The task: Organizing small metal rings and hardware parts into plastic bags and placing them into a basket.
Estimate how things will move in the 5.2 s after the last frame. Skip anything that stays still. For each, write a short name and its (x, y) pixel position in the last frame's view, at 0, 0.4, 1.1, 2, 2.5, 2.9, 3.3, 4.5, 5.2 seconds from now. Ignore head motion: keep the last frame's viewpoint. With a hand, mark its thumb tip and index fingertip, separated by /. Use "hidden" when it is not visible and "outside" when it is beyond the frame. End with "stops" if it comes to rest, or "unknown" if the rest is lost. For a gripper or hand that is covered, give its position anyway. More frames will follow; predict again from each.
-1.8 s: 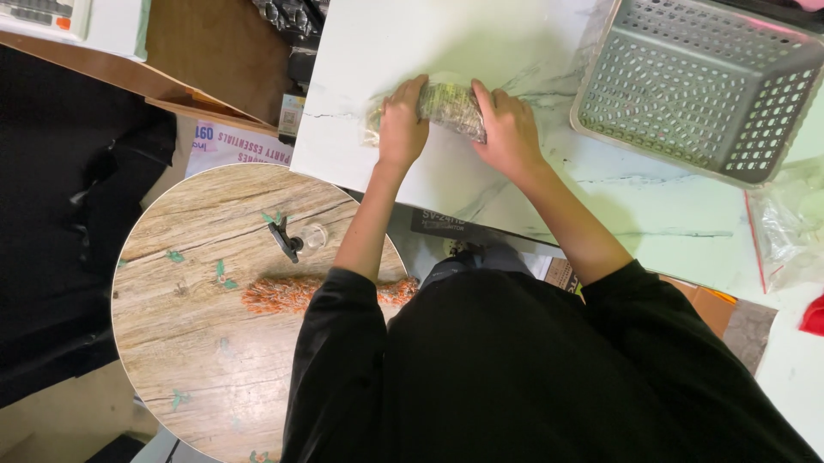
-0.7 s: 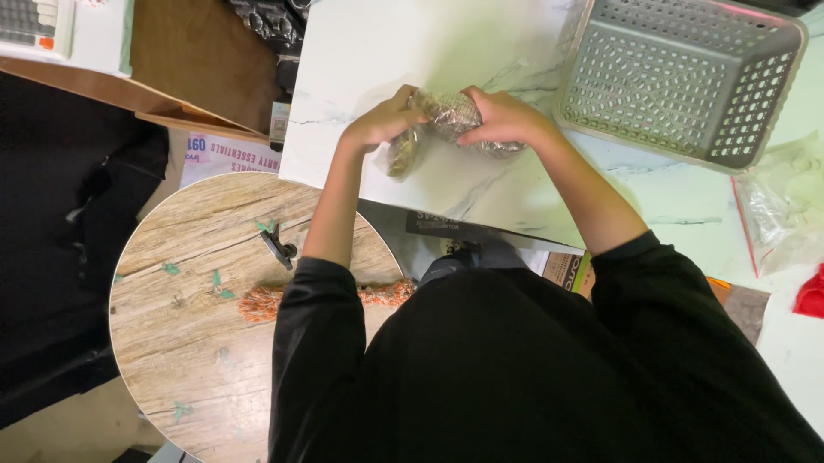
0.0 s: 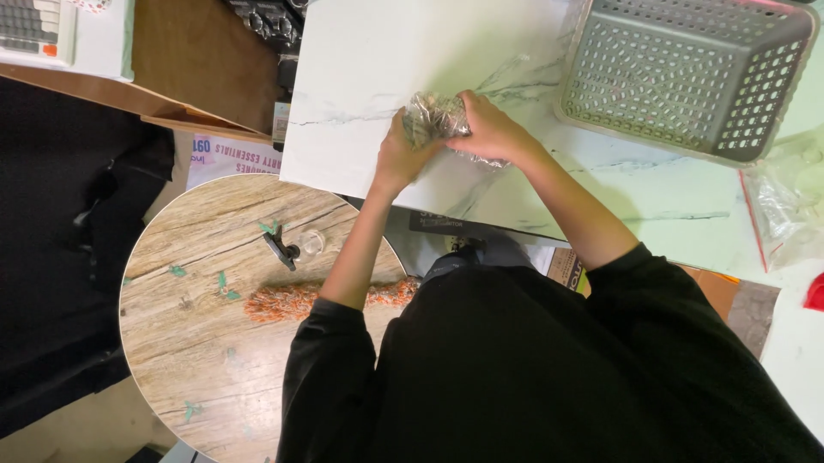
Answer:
long clear bag of metal hardware: (439, 118) (435, 139) (458, 166) (471, 157) (472, 175) (469, 175) (466, 178) outside outside
left hand: (429, 136)/(402, 111) (372, 153)/(399, 126) (430, 166)/(423, 140) (440, 169)/(429, 151) (432, 210)/(430, 198) (399, 158)/(375, 165) (407, 168)/(387, 170) outside outside
right hand: (448, 146)/(463, 97) (483, 167)/(464, 124) (503, 174)/(503, 135) (531, 185)/(521, 151) (539, 219)/(540, 196) (551, 164)/(577, 164) (552, 179)/(577, 178) outside outside

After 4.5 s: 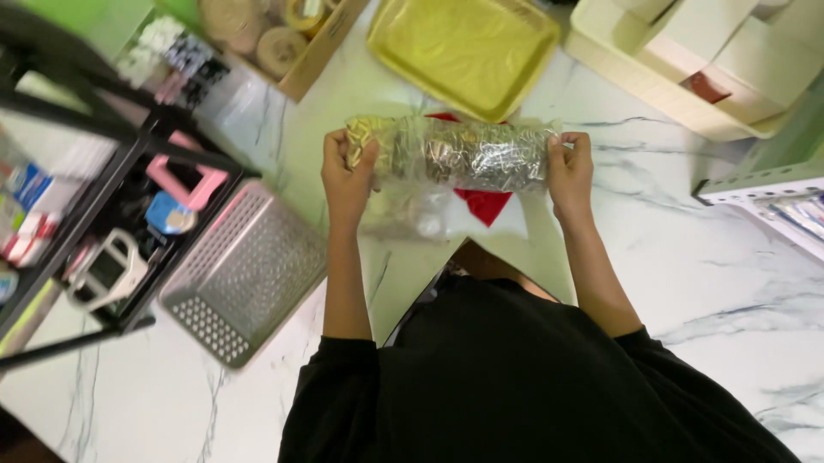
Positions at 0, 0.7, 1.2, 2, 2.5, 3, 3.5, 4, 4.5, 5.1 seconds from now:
long clear bag of metal hardware: (453, 153) outside outside outside stops
clear zip bag with red seal: (406, 210) (406, 210) (406, 210) (406, 210) (394, 120) (385, 103) outside outside outside outside
red cloth: (482, 201) (482, 201) (482, 201) (479, 83) (478, 99) (478, 99) (478, 99) (478, 99) (478, 99) (460, 98)
left hand: (374, 143)/(360, 137) outside outside (391, 2)/outside (378, 123)/(354, 118) (371, 108)/(348, 97) (375, 9)/(374, 3) outside outside (320, 24)/(328, 14)
right hand: (553, 141)/(557, 145) outside outside (447, 25)/outside (408, 128)/(416, 96) (399, 129)/(385, 111) outside outside outside (438, 78)/(413, 53)

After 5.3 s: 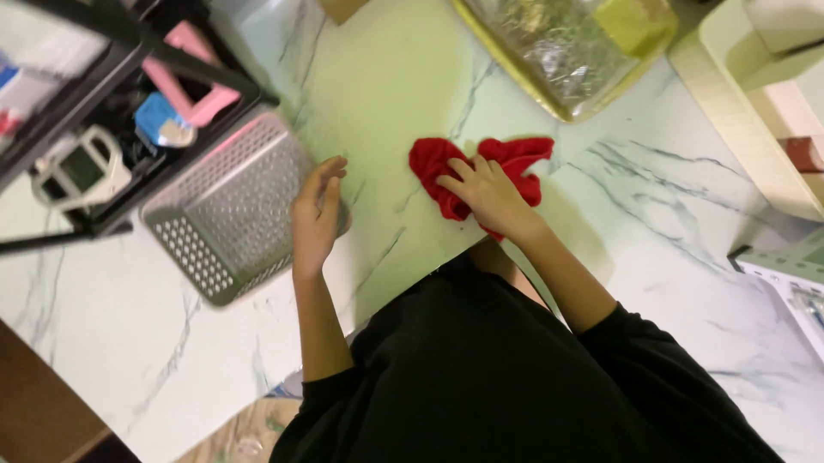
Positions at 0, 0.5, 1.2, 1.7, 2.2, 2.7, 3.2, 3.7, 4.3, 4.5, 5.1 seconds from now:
red cloth: (482, 175) (436, 198) stops
gray perforated plastic basket: (238, 208) (276, 241) (248, 253) (248, 253) (248, 253) (194, 447) outside outside outside outside outside
left hand: (338, 179)/(343, 161) (264, 379)/(257, 368) outside outside outside outside outside outside outside outside outside
right hand: (471, 193)/(445, 176) (339, 280)/(328, 236) outside outside outside outside outside outside outside outside outside

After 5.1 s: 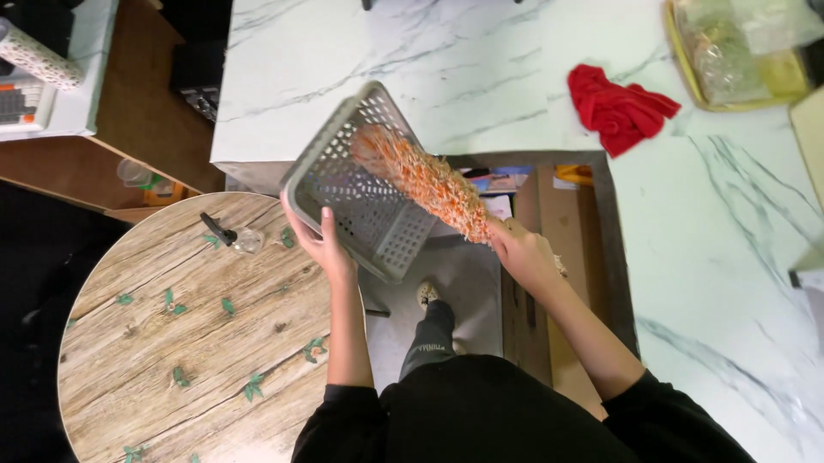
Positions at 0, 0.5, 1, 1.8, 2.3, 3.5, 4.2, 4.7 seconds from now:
gray perforated plastic basket: (367, 183) (396, 155) (426, 143) (438, 207) (460, 232) (458, 205) (460, 197) (457, 155)
fluffy orange and white duster: (427, 183) (469, 231) (477, 167) (563, 158) (493, 139) (499, 145) (553, 152) (464, 161)
left hand: (333, 209)/(287, 190) (361, 198)/(314, 177) (357, 167)/(356, 150) (379, 177)/(385, 176) (412, 176)/(418, 164) (431, 202)/(435, 194) (402, 198)/(409, 187) (388, 166)/(397, 155)
right hand: (493, 238)/(488, 223) (527, 273)/(524, 258) (512, 251)/(519, 233) (526, 254)/(560, 227) (482, 273)/(517, 219) (509, 238)/(511, 225) (541, 232)/(546, 217) (495, 256)/(498, 243)

